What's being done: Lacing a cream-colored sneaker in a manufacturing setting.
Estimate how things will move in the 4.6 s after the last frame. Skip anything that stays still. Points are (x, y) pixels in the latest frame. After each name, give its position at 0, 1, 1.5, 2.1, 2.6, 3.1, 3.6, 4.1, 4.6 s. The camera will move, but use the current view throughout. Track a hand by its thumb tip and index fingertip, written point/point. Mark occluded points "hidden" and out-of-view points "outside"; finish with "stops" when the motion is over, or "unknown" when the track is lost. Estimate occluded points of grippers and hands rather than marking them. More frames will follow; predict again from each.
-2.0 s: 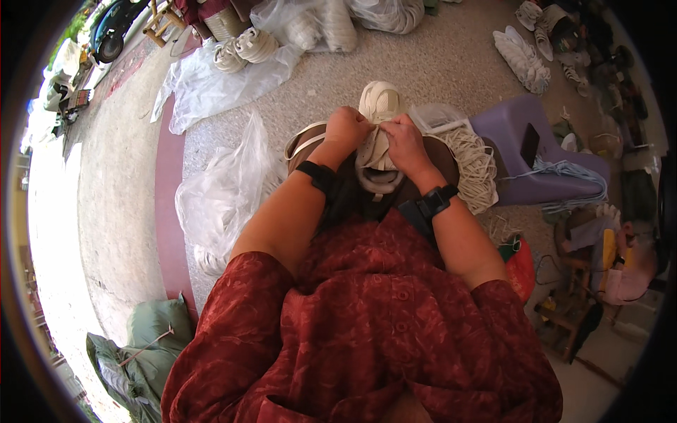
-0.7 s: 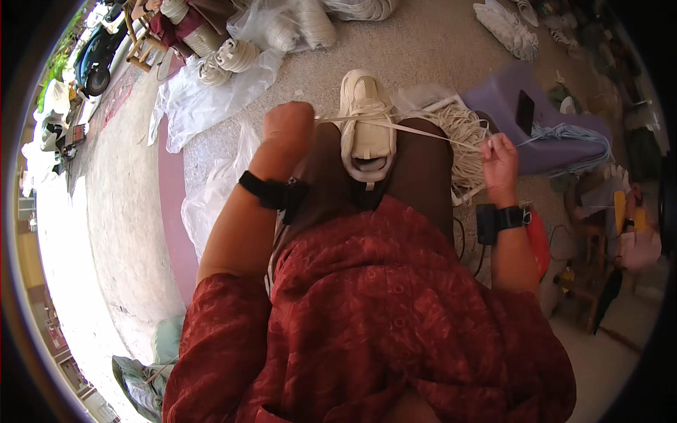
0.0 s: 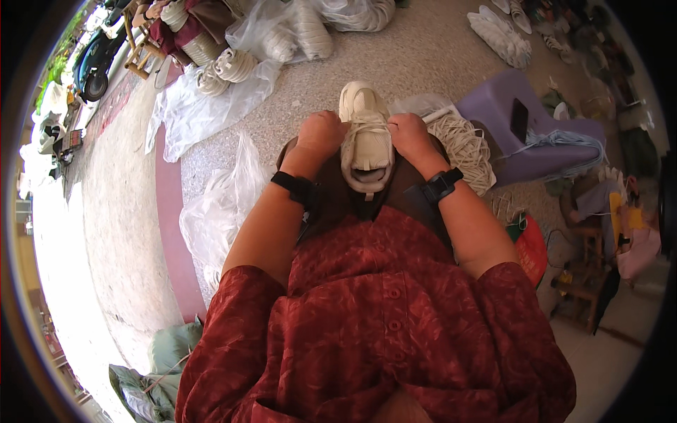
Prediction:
cream shoelace: (366, 124) (367, 125) (365, 124) (366, 126) (368, 128) (367, 128) (380, 133) (374, 128) (371, 129)
left hand: (341, 125)/(334, 129) (350, 118)/(352, 124) (338, 118)/(337, 117) (340, 125)/(340, 130) (301, 125)/(294, 127) (337, 136)/(332, 138) (366, 120)/(365, 125) (362, 133)/(352, 136) (357, 143)/(348, 140)
right hand: (391, 125)/(393, 127) (394, 125)/(392, 121) (379, 117)/(386, 126) (393, 128)/(401, 134) (472, 151)/(480, 147) (446, 157)/(444, 151) (415, 146)/(413, 135) (413, 134)/(409, 130) (432, 144)/(425, 129)

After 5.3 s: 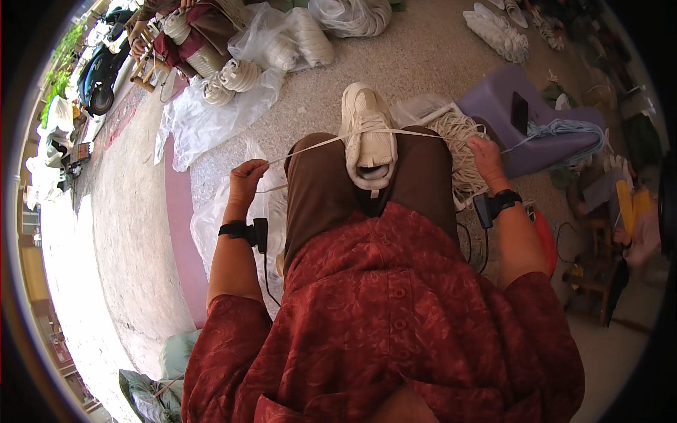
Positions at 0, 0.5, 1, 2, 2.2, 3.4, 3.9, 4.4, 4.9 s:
left hand: (266, 168)/(267, 165) (201, 250)/(201, 251) (298, 166)/(299, 171) (345, 137)/(342, 144) (350, 136)/(347, 143) (353, 130)/(352, 135) (354, 130)/(354, 136) (354, 128)/(354, 134) (357, 133)/(351, 137)
right hand: (471, 144)/(471, 143) (541, 219)/(538, 221) (433, 155)/(437, 157) (384, 133)/(390, 136) (386, 136)/(385, 135) (384, 136)/(383, 134) (393, 132)/(391, 131) (365, 143)/(364, 139) (374, 134)/(365, 130)

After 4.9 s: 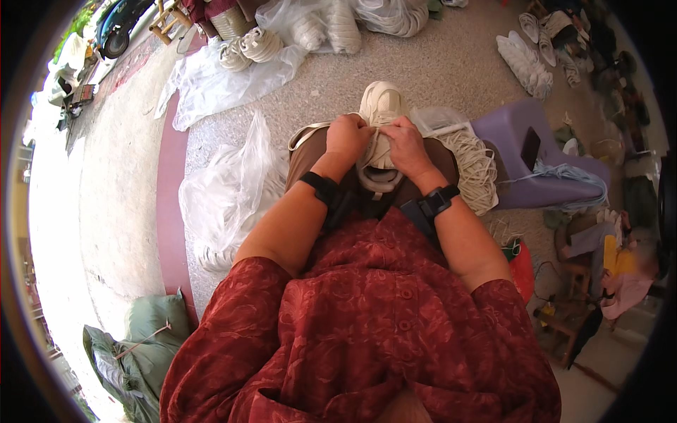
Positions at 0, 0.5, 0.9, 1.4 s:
cream shoelace: (378, 126) (371, 125) (401, 137) (382, 127)
left hand: (372, 131)/(365, 133) (368, 136)/(365, 133) (384, 143)/(388, 133) (369, 143)/(369, 141)
right hand: (389, 136)/(381, 130) (375, 135)/(375, 135) (411, 161)/(413, 159) (391, 150)/(386, 144)

